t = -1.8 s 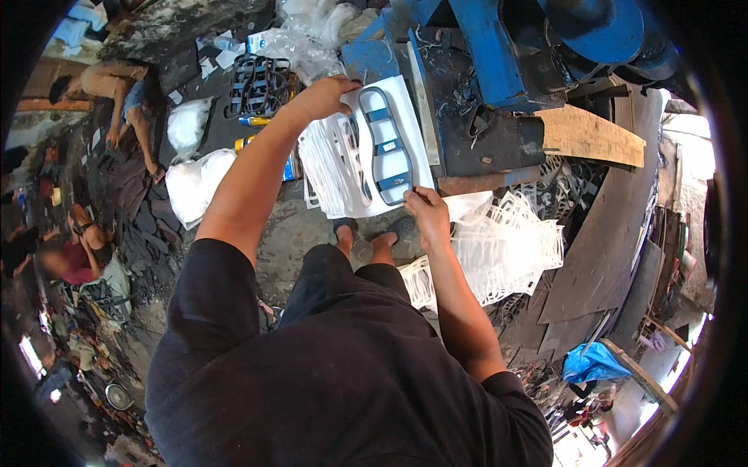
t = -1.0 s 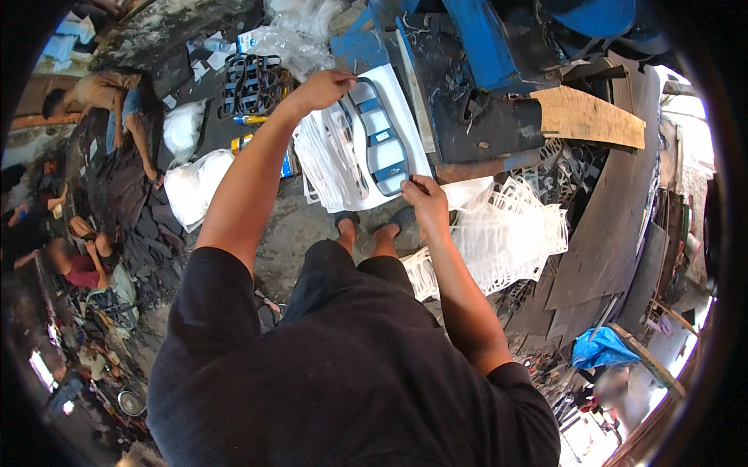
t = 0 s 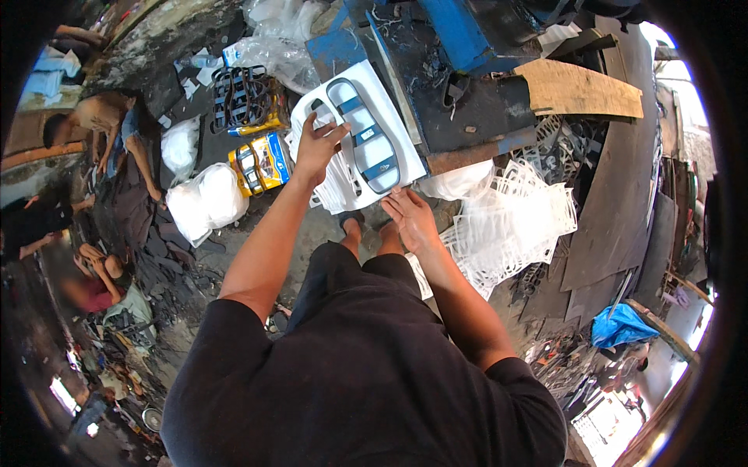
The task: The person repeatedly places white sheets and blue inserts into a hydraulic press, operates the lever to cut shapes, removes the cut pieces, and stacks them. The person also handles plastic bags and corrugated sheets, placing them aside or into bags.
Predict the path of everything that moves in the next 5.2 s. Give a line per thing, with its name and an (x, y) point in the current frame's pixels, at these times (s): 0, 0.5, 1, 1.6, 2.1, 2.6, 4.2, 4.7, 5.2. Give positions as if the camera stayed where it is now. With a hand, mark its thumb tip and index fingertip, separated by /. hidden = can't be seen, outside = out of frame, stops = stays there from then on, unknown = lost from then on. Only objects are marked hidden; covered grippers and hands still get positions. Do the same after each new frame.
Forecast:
white foam sheets with cut-out holes: (339, 158) (342, 160) (365, 134) (371, 132) (369, 136) (387, 122) (562, 239) stops
left hand: (349, 126)/(319, 115) (343, 127)/(327, 116) (396, 85)/(388, 78) (371, 47)/(371, 46) (371, 70)/(377, 68) (370, 27)/(398, 45) (649, 205)/(645, 192) unknown
right hand: (399, 188)/(393, 189) (403, 194)/(397, 195) (441, 159)/(430, 158) (428, 165)/(424, 158) (436, 160)/(431, 158) (452, 146)/(447, 143) (630, 212)/(656, 225) unknown

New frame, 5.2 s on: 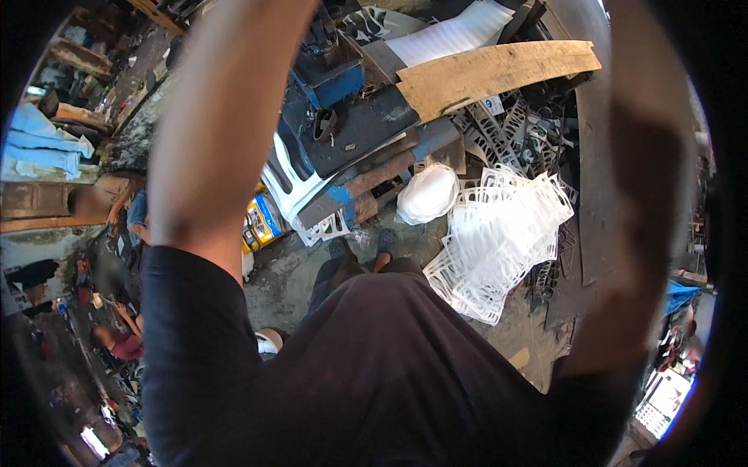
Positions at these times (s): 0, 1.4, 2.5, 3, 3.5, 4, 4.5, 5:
blue sole-shaped cutting die: hidden (348, 200) hidden hidden hidden hidden (508, 180) (496, 156)
white foam sheets with cut-out holes: (294, 187) (318, 216) (454, 219) (528, 202) (570, 216) (519, 222) stops
stack of white foam insoles: hidden hidden (383, 264) (431, 209) (480, 186) (509, 185) (517, 178) (504, 148)
left hand: (497, 19)/outside (354, 190)/(342, 191) (359, 296)/(382, 252) (416, 244)/(413, 200) (469, 217)/(456, 180) (490, 211)/(487, 182) (490, 219)/(507, 183) (499, 182)/(487, 144)
right hand: outside (379, 230)/(383, 217) (543, 224)/(548, 216) (653, 205)/(657, 200) (669, 197)/(674, 190) (538, 226)/(544, 211) (529, 154)/(525, 159) (507, 146)/(512, 136)

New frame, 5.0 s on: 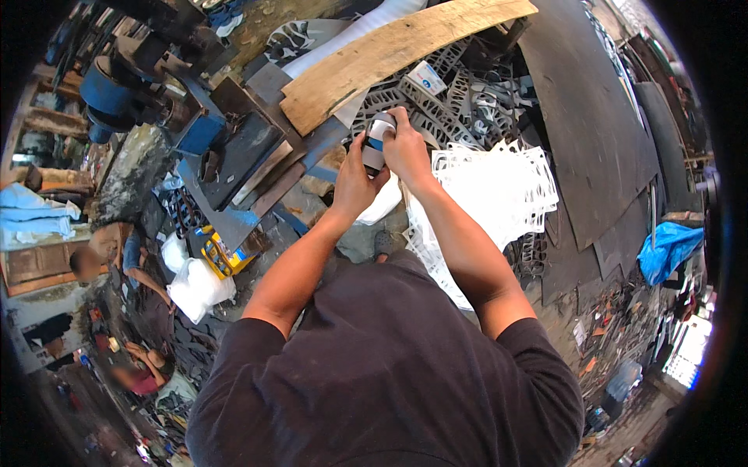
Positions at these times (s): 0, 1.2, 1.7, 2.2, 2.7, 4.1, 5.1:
blue sole-shaped cutting die: (375, 142) (299, 113) stops
stack of white foam insoles: (379, 132) (367, 181) (376, 185) (375, 182) (370, 198) (378, 193) hidden
clear plastic bag of white insoles: (381, 201) (364, 198) (372, 191) (374, 187) (368, 200) (379, 196) (369, 199)
left hand: (389, 169)/(363, 133) (386, 195)/(389, 182) (382, 203)/(383, 187) (362, 187)/(359, 180) (331, 195)/(327, 193) (338, 192)/(334, 191) (340, 206)/(331, 202)
right hand: (385, 128)/(393, 115) (381, 182)/(392, 174) (394, 176)/(396, 178) (390, 173)/(393, 164) (373, 209)/(365, 212) (380, 199)/(364, 196) (389, 195)/(396, 189)

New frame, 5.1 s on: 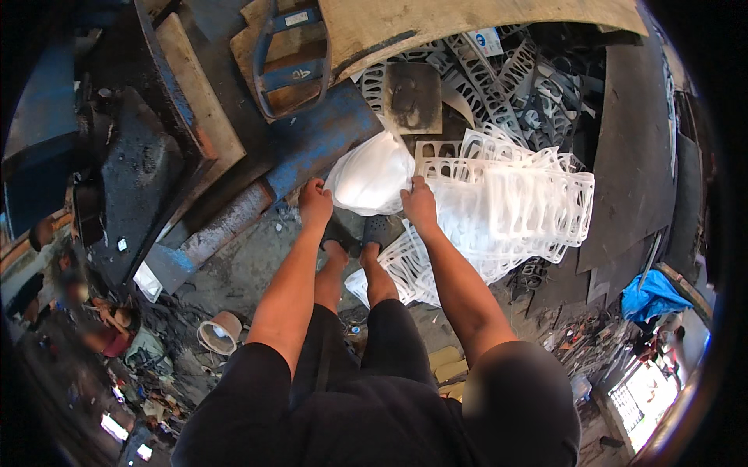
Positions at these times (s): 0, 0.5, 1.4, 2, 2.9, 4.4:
clear plastic bag of white insoles: (370, 176) (389, 171) stops
left hand: (330, 191)/(319, 183) (313, 219)/(305, 206) outside outside outside outside
right hand: (403, 191)/(415, 182) (430, 201)/(437, 198) outside outside outside outside

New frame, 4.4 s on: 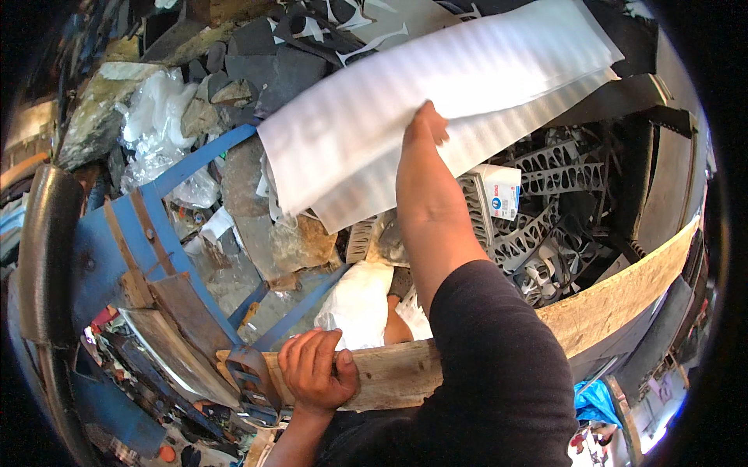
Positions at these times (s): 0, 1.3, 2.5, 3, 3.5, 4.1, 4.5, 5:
stack of long uncut white foam sheets: (432, 93) (418, 81) (403, 50) (406, 48) outside hidden hidden outside
left hand: (347, 349)/(337, 334) (353, 347)/(340, 330) (349, 349)/(340, 333) (351, 348)/(341, 332) (349, 336)/(330, 318) unknown
right hand: (425, 106)/(433, 121) (436, 89)/(436, 94) (393, 49)/(387, 53) (393, 51)/(402, 65) outside unknown

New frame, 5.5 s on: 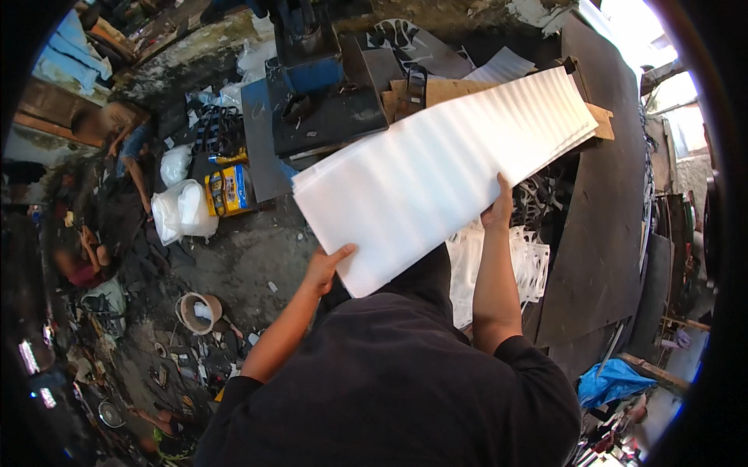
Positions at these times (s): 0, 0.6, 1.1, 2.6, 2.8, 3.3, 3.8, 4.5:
clear plastic bag of white insoles: (408, 205) (408, 205) (404, 217) (269, 239) (232, 245) (175, 244) (118, 223) (187, 220)
stack of long uncut white foam sheets: (438, 169) (415, 114) (411, 110) (269, 159) (269, 159) (269, 159) hidden hidden
left hand: (354, 247)/(348, 238) (244, 160)/(241, 161) (228, 140)/(227, 154) (231, 252)/(233, 238) (184, 250)/(182, 239) (145, 248)/(139, 240) (95, 240)/(90, 231) (158, 219)/(157, 215)
right hand: (498, 174)/(495, 169) (439, 128)/(430, 134) (415, 200)/(435, 197) (302, 236)/(309, 205) (252, 222)/(256, 211) (141, 236)/(152, 226) (90, 212)/(90, 208) (157, 198)/(162, 191)

